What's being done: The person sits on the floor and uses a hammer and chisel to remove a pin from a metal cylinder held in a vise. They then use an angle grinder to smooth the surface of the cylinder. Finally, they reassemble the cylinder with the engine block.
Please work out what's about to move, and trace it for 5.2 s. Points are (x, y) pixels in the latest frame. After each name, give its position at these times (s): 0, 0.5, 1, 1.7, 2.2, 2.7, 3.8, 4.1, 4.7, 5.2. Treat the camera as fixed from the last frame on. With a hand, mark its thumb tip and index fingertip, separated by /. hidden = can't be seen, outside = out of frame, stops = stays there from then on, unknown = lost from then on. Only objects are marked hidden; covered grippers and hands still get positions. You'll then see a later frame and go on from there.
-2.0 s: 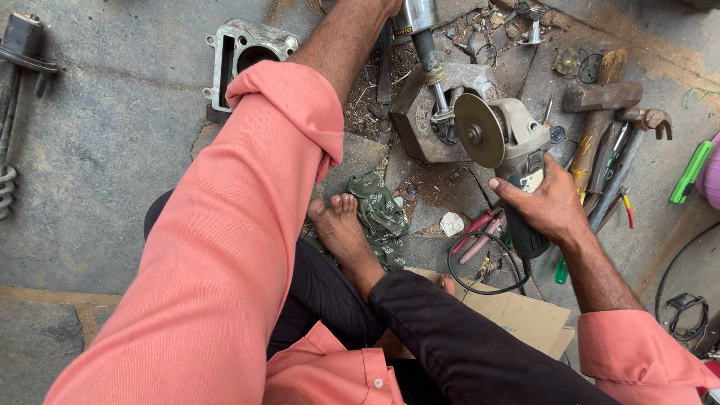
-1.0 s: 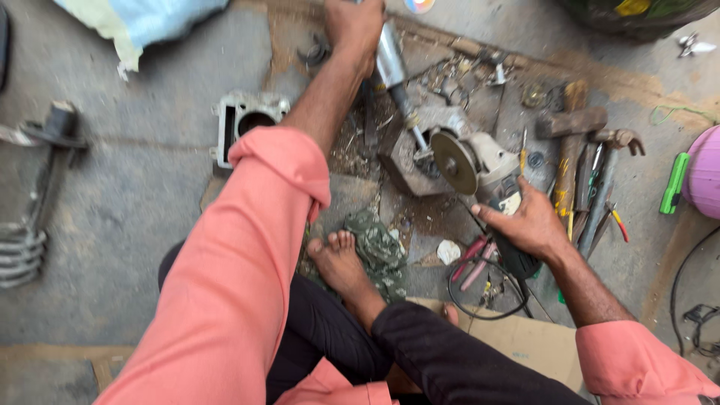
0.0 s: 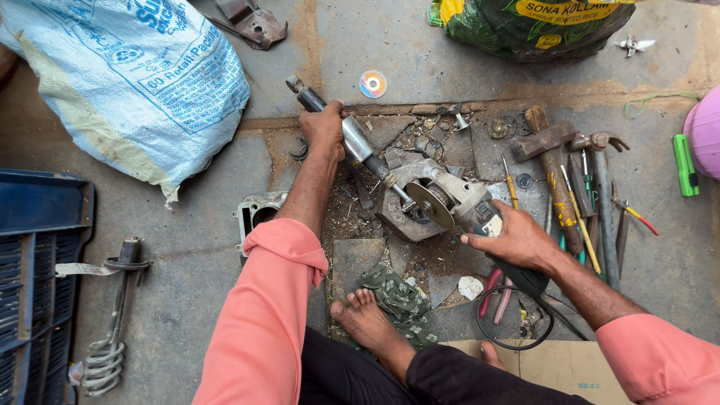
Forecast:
right hand: (466, 242)/(487, 211) (467, 243)/(484, 210) (467, 244)/(490, 210) (467, 245)/(487, 216) (464, 245)/(495, 207) (465, 246)/(496, 210) (466, 246)/(497, 209) (467, 247)/(497, 212) (469, 247)/(501, 210) (470, 247)/(504, 209)

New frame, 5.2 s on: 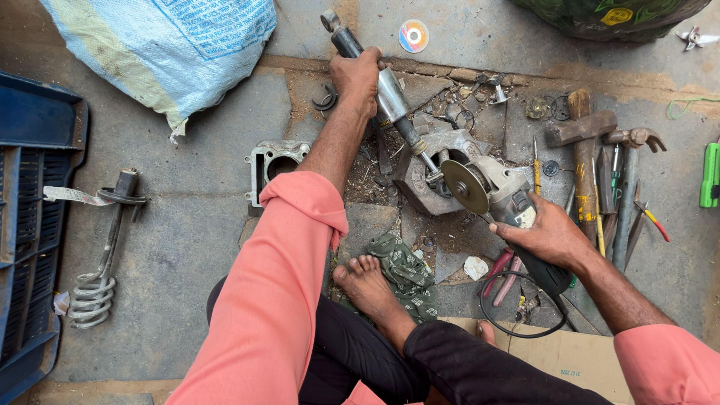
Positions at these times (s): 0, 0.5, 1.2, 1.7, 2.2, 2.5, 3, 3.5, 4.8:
right hand: (495, 231)/(536, 195) (496, 231)/(538, 194) (498, 231)/(538, 196) (498, 231)/(537, 196) (498, 231)/(533, 201) (499, 231)/(532, 204) (498, 231)/(526, 206) (496, 231)/(518, 209) (497, 231)/(517, 206)

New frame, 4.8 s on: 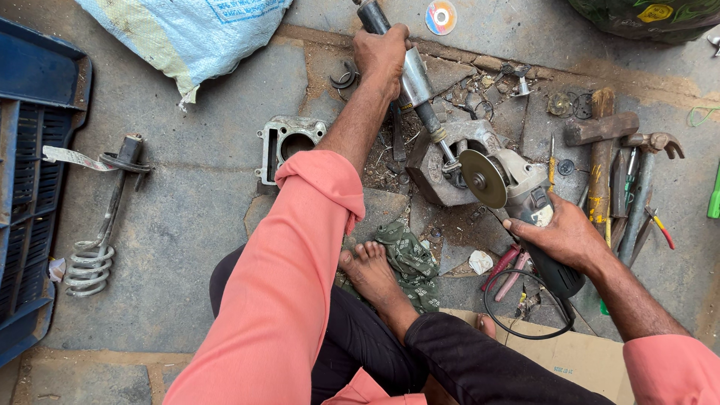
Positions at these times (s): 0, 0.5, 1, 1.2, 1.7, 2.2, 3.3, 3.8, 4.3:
angle grinder with cutting disc: (528, 198) (528, 198) (527, 198) (526, 197) (527, 197) (527, 197) (528, 198) (596, 225) (613, 233)
silver and black shock absorber cylinder: (414, 79) (414, 79) (414, 78) (414, 78) (414, 79) (414, 78) (413, 78) (400, 83) (398, 81)
right hand: (509, 227)/(531, 203) (510, 227)/(533, 203) (510, 227)/(532, 204) (509, 226)/(532, 203) (510, 227)/(532, 204) (510, 226)/(533, 202) (513, 227)/(530, 203) (617, 232)/(582, 225) (671, 234)/(604, 226)

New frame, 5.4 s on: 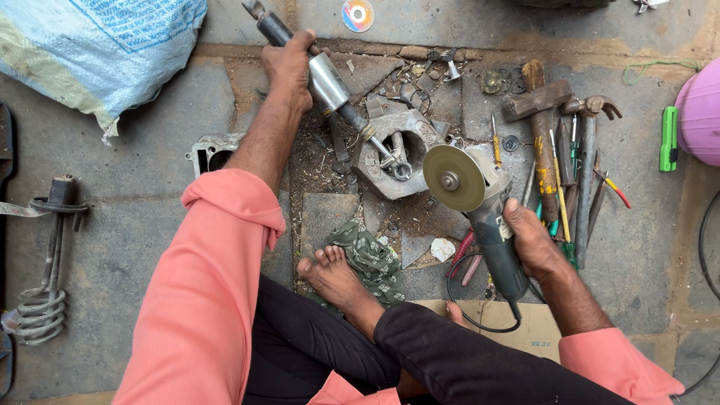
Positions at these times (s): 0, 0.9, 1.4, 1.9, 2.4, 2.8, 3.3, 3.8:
angle grinder with cutting disc: (484, 211) (462, 191) (465, 189) (464, 183) (459, 183) (458, 178) stops
silver and black shock absorber cylinder: (326, 83) (333, 80) (336, 78) (339, 75) stops
left hand: (310, 36)/(297, 41) (316, 35)/(307, 40) (320, 31)/(319, 40) (318, 33)/(322, 36) (326, 35)/(329, 41) (322, 32)/(329, 42) (326, 36)/(330, 44) (333, 41)/(331, 46)
right hand: (515, 201)/(479, 214) (483, 183)/(468, 194) (490, 181)/(465, 202) (447, 206)/(473, 179) (444, 205)/(473, 174) (443, 203)/(476, 170) (444, 202)/(467, 176) (444, 201)/(468, 177)

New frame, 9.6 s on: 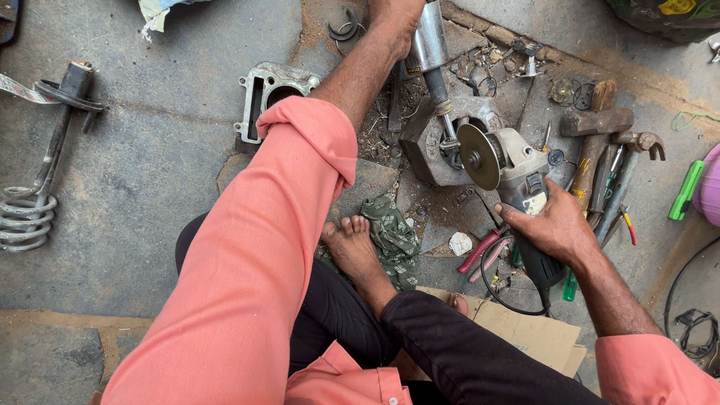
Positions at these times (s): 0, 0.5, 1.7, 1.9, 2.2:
left hand: outside/(424, 6) outside/(424, 5) outside/(422, 2) outside/(422, 1) outside

